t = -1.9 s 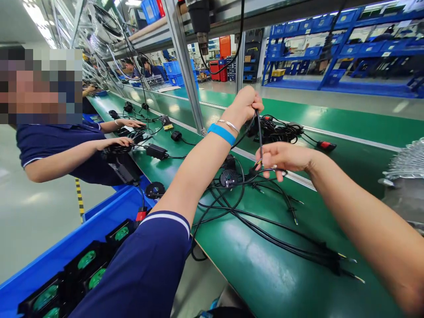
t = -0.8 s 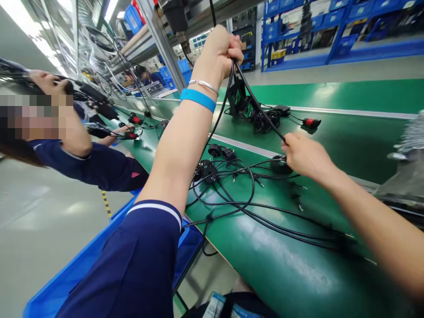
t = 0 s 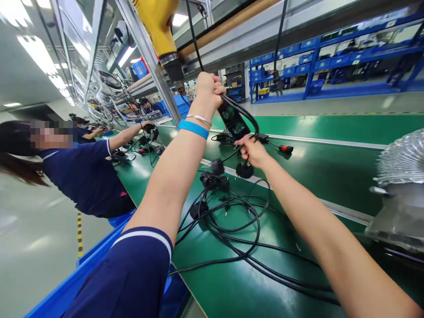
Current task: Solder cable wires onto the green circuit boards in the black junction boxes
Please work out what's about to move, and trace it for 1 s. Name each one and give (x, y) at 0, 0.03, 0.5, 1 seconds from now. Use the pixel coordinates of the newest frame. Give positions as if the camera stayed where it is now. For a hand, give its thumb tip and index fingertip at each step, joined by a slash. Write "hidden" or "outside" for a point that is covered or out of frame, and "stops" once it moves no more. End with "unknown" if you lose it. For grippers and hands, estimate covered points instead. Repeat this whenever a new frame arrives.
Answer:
black junction box assembly with cables: (237, 122) (236, 124) (254, 126) (269, 160)
left hand: (216, 76)/(211, 77) (214, 78)/(209, 79) (263, 119)/(264, 121) (273, 156)/(270, 157)
right hand: (235, 137)/(234, 146) (245, 129)/(242, 139) (313, 140)/(317, 140) (314, 156)/(320, 152)

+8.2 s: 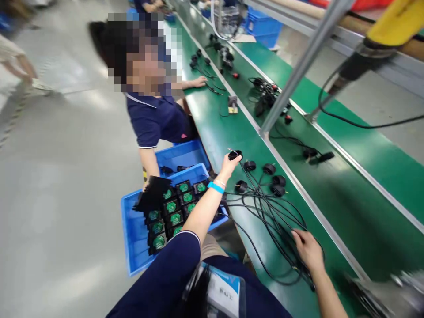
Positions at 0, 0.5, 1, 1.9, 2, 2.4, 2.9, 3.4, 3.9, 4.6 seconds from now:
bunch of black cables with round ends: (268, 208) (263, 203) (262, 209) (266, 203) (261, 203) (264, 197) (269, 197) (314, 304) hidden hidden
left hand: (237, 156)/(233, 154) (230, 216)/(234, 223) (233, 208)/(235, 209) (234, 177)/(229, 166) (228, 174)/(227, 160) (245, 163)/(247, 157) (291, 226)/(293, 219) (363, 316)/(350, 298) unknown
right hand: (295, 236)/(294, 235) (262, 228)/(279, 211) (267, 229)/(269, 223) (263, 225)/(266, 220) (260, 224)/(263, 219) (255, 233)/(265, 222) (276, 250)/(299, 243) unknown

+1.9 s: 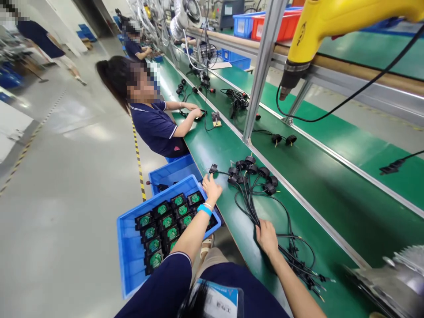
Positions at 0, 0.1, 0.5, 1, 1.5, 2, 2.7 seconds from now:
bunch of black cables with round ends: (255, 203) (251, 203) (253, 197) (255, 196) (308, 297) hidden hidden
left hand: (222, 182)/(217, 173) (217, 180)/(214, 168) (230, 168)/(231, 162) (281, 222)/(284, 215) (355, 299)/(343, 283) unknown
right hand: (256, 225)/(259, 221) (253, 225)/(256, 220) (249, 235)/(258, 222) (272, 249)/(292, 238) unknown

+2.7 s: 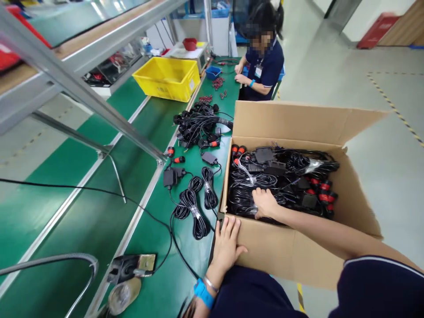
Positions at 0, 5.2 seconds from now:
left hand: (244, 249)/(238, 221) outside

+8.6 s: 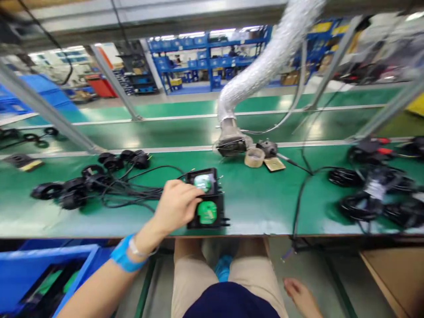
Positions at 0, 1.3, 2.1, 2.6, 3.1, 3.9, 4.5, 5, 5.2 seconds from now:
black junction box with green circuit board: (204, 183) (238, 177) (240, 182) stops
black junction box with green circuit board: (207, 212) (245, 205) stops
soldering iron: (289, 161) (284, 147) (248, 180) (245, 172) (242, 164) (257, 157) (249, 155) stops
single black cable with round end: hidden (172, 209) (171, 174) (143, 212) (148, 210) (187, 176) (161, 192) stops
left hand: (197, 199)/(202, 197) (199, 172)/(198, 173) (155, 142)/(169, 143) (246, 196)/(246, 191) (241, 180)/(243, 182) (242, 180)/(236, 186) (241, 179)/(238, 186) stops
right hand: (280, 282)/(284, 291) (285, 150)/(289, 148) (253, 196)/(246, 192) (205, 173)/(203, 165) (243, 182)/(244, 170) stops

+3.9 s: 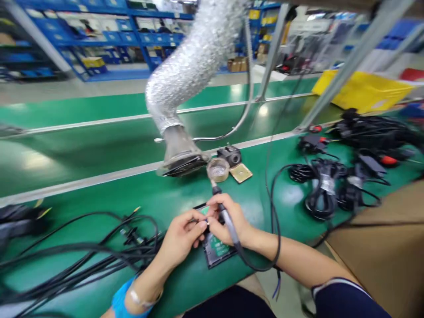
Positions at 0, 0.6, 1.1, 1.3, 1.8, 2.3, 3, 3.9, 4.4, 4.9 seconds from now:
soldering iron: (227, 219) (213, 220) (214, 222) (214, 223) (210, 224) (228, 212) (219, 198) (219, 201) (219, 205) (216, 206)
single black cable with round end: (116, 256) outside outside outside outside (48, 314) (82, 278) (66, 291) (79, 282) (83, 279)
left hand: (211, 222)/(205, 225) (209, 222)/(208, 225) (209, 222)/(208, 224) (206, 220)/(206, 223) (203, 215)/(203, 217) (203, 222)/(203, 221) (202, 221)/(207, 216) (199, 221)/(206, 222) (199, 221)/(202, 224) (199, 221)/(202, 224)
right hand: (210, 222)/(210, 206) (214, 216)/(215, 203) (212, 220)/(213, 205) (211, 219)/(213, 204) (208, 221)/(210, 207) (237, 213)/(232, 195) (235, 214)/(228, 200) (237, 219)/(229, 201) (230, 227)/(220, 216) (231, 226)/(220, 218)

